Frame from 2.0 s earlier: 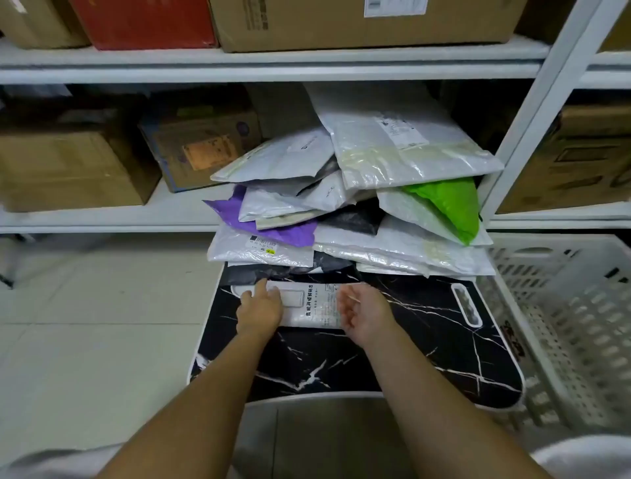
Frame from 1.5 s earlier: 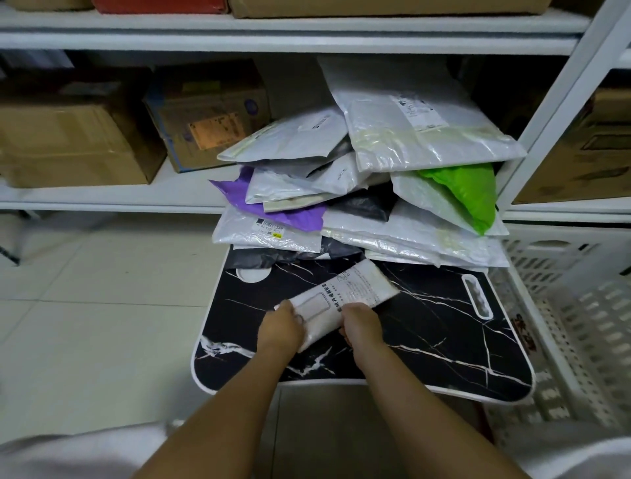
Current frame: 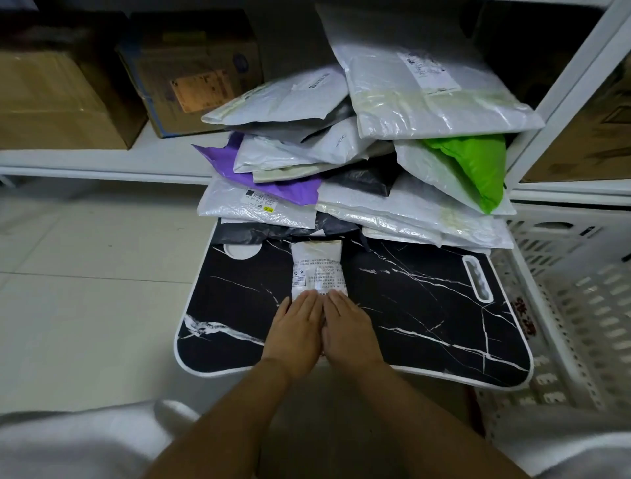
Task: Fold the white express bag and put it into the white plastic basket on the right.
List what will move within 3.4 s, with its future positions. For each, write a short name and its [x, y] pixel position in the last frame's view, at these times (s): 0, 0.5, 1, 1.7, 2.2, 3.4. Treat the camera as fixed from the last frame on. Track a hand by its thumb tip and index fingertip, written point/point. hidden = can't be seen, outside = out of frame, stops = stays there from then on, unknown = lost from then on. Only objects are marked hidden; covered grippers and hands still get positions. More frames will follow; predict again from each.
left hand: [322, 323]/[323, 290] [323, 299]/[321, 268] [315, 285]/[316, 258] [314, 281]/[315, 254] [319, 321]/[315, 284] [317, 351]/[318, 269]
right hand: [323, 321]/[325, 310] [321, 290]/[318, 270] [321, 276]/[319, 254] [311, 313]/[322, 284] [292, 337]/[325, 290] [312, 294]/[333, 264]

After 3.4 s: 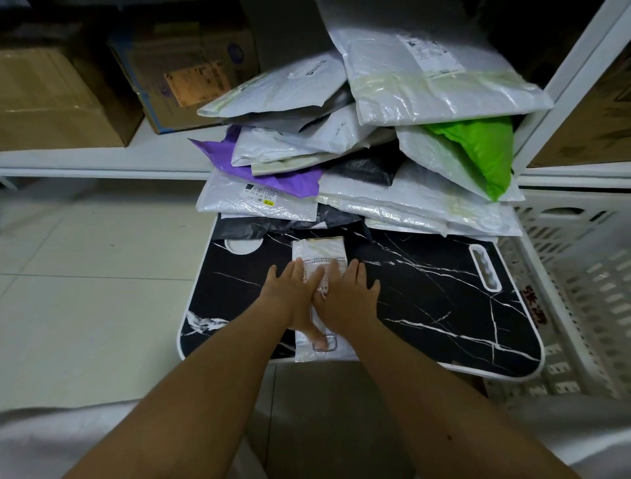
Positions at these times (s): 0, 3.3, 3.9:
small white printed express bag: [322, 296] [549, 432] hidden
left hand: [322, 345]/[321, 262] [608, 343]/[569, 327] [533, 243]/[509, 236]
right hand: [315, 288]/[336, 257] [533, 393]/[521, 388] [588, 255]/[576, 270]

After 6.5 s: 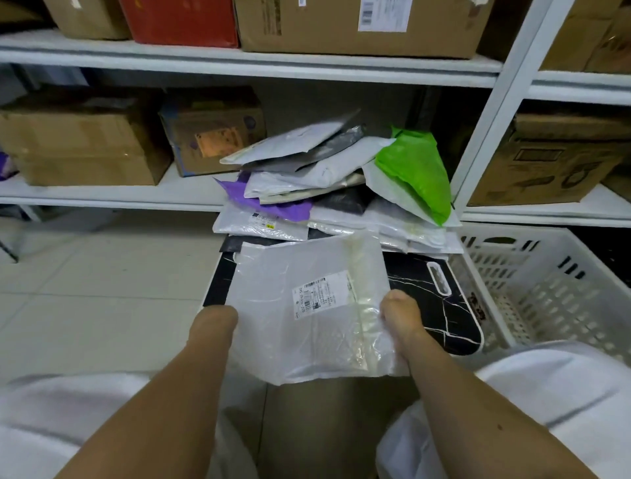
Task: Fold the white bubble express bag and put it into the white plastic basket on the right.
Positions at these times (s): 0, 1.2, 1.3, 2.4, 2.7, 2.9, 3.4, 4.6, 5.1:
large white bubble express bag: [311, 306] [301, 277] [300, 277] [300, 295] [301, 297] [302, 299] [306, 299] [300, 306] [299, 305]
left hand: [224, 317]/[224, 323] [265, 290]/[247, 264] [303, 305]/[296, 275] [308, 304]/[295, 288] [304, 287]/[295, 281] [305, 289]/[297, 277] [306, 272]/[291, 261] [292, 303]/[275, 277] [303, 365]/[297, 297]
right hand: [388, 312]/[378, 308] [347, 290]/[357, 279] [323, 304]/[328, 280] [310, 298]/[321, 276] [314, 277]/[317, 274] [314, 280]/[320, 270] [306, 268]/[316, 256] [308, 290]/[318, 271] [282, 332]/[295, 293]

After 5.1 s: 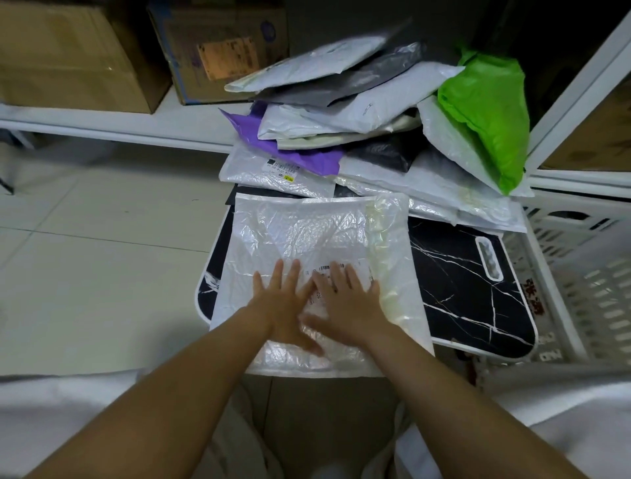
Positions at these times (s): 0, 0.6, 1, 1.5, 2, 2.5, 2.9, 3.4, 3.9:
large white bubble express bag: [319, 281] [321, 281] [320, 280] [320, 280] [320, 282] [318, 283] [320, 286] [324, 288] [293, 288]
left hand: [321, 351]/[318, 270] [290, 296]/[269, 255] [282, 284]/[259, 250] [297, 245]/[280, 243] [295, 246]/[274, 222] [316, 257]/[298, 232] [304, 280]/[287, 248] [236, 280]/[223, 272] [194, 265]/[179, 253]
right hand: [299, 313]/[315, 266] [346, 297]/[350, 265] [344, 249]/[351, 240] [293, 248]/[292, 227] [351, 234]/[360, 217] [348, 248]/[360, 228] [352, 265]/[361, 244] [409, 272]/[428, 272] [379, 259]/[386, 257]

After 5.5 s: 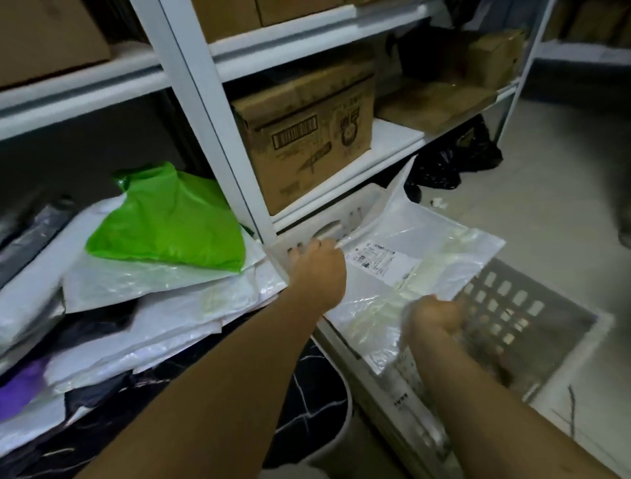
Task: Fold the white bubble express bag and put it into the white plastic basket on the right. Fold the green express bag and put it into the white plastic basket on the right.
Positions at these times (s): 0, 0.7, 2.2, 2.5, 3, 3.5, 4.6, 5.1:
large white bubble express bag: [399, 265] [365, 300] [365, 315] stops
green express bag: [173, 222] [173, 222] [173, 222] [173, 222] [173, 222] [156, 188] [77, 394] outside
left hand: [331, 269]/[336, 251] [328, 280]/[321, 271] [321, 282]/[318, 274] [256, 291]/[251, 267] [70, 358]/[66, 336] [59, 363]/[57, 341] outside outside
right hand: [409, 298]/[426, 289] [387, 343]/[386, 336] [340, 279]/[345, 296] [302, 266]/[306, 283] [151, 284]/[150, 275] [155, 229]/[139, 176] [123, 362]/[97, 342] [228, 429]/[228, 397]

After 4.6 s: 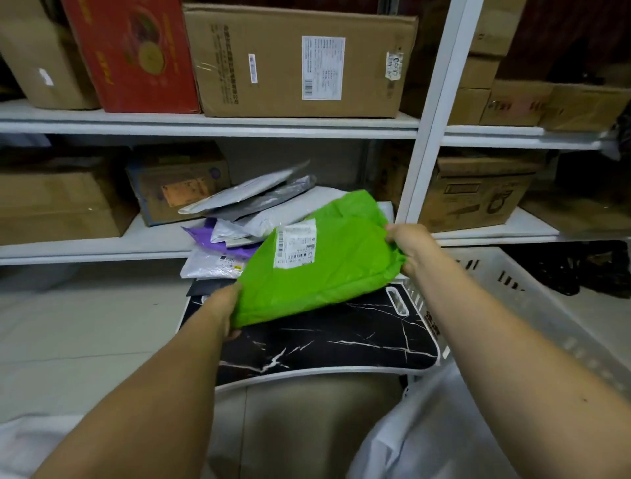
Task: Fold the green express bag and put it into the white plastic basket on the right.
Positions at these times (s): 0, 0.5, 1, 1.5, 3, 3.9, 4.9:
green express bag: [317, 259] [298, 338] [296, 337] [295, 336] [298, 352] [300, 342] [301, 344]
left hand: [244, 279]/[246, 293] [217, 346]/[209, 352] [288, 345]/[279, 324] [287, 333]/[279, 318] [228, 287]/[226, 293] [282, 335]/[270, 319] [297, 315]/[273, 305]
right hand: [388, 241]/[376, 231] [361, 327]/[360, 315] [294, 347]/[301, 331] [293, 341]/[306, 329] [351, 296]/[356, 302] [292, 340]/[305, 331] [299, 314]/[318, 305]

